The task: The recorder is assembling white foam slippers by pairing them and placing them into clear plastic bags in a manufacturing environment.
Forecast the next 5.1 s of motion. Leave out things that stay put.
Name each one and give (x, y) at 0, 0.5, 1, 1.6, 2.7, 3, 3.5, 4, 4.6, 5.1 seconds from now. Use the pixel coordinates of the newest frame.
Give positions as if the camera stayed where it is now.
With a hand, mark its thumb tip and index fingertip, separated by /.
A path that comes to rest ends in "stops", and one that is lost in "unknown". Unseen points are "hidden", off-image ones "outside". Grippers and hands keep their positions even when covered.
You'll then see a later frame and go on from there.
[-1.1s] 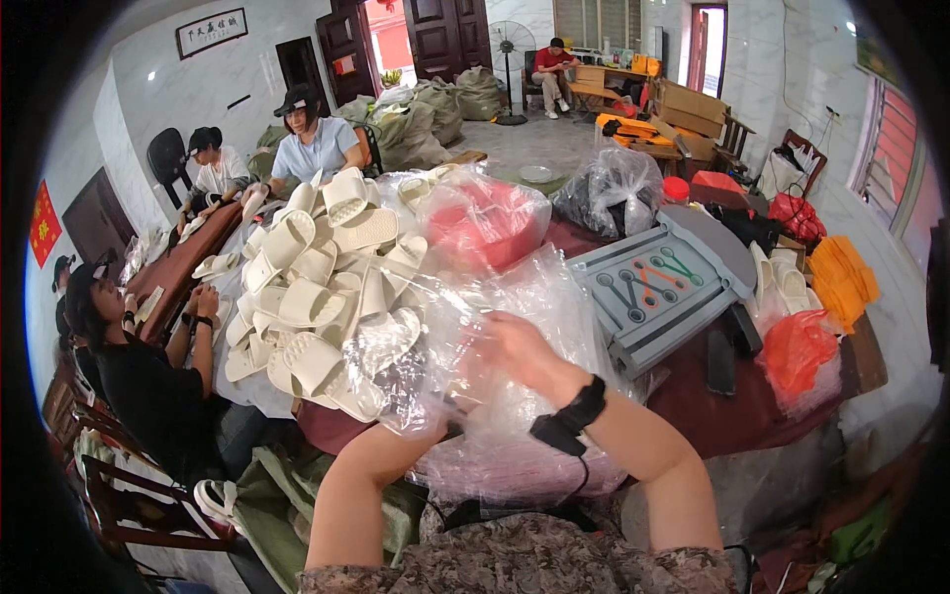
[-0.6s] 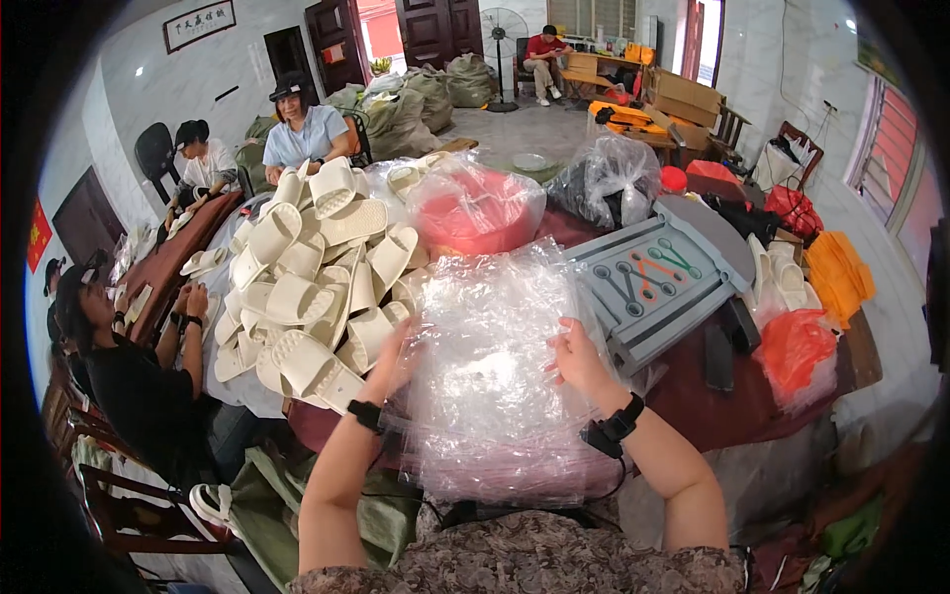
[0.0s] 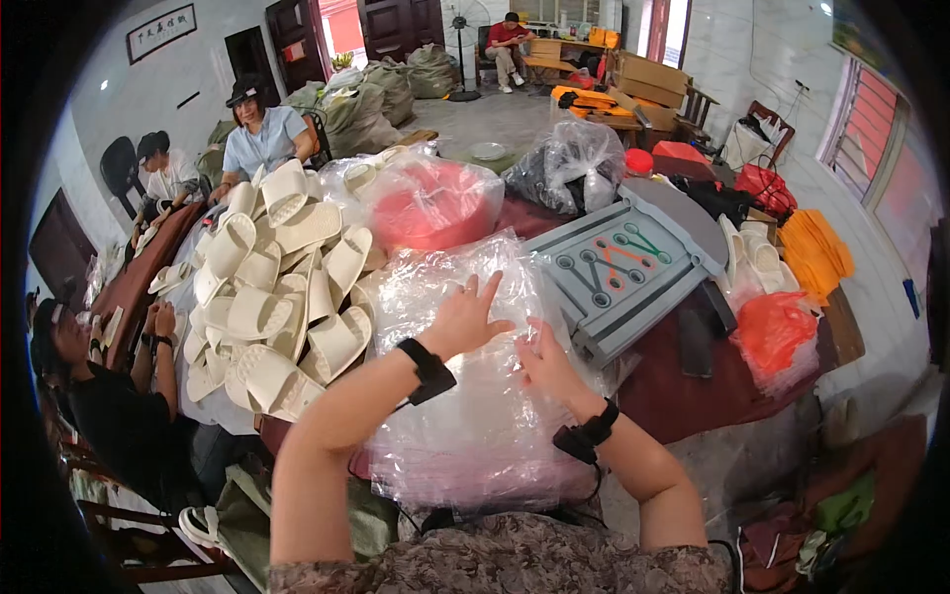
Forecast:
clear plastic bag: (460, 356) (487, 357) (489, 356) (493, 360) (481, 359) stops
left hand: (511, 326)/(492, 274) (520, 346)/(494, 293) (518, 347)/(496, 298) (524, 349)/(504, 298) (532, 345)/(508, 296) stops
right hand: (517, 346)/(530, 320) (644, 345)/(639, 342) (621, 328)/(618, 335) (644, 311)/(641, 320) (585, 336)/(590, 296) (588, 334)/(595, 295) (591, 329)/(593, 292) (591, 332)/(593, 292) (592, 332)/(594, 292) (593, 333)/(599, 286)

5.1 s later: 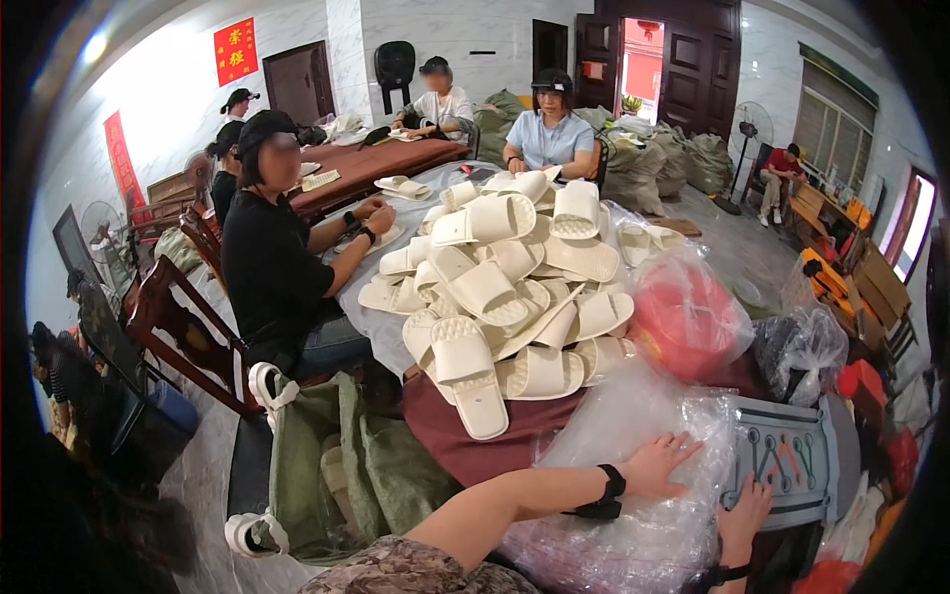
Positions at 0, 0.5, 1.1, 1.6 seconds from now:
right hand: (722, 509)/(756, 475) (722, 505)/(751, 475) (725, 505)/(754, 475) (751, 499)/(779, 469)

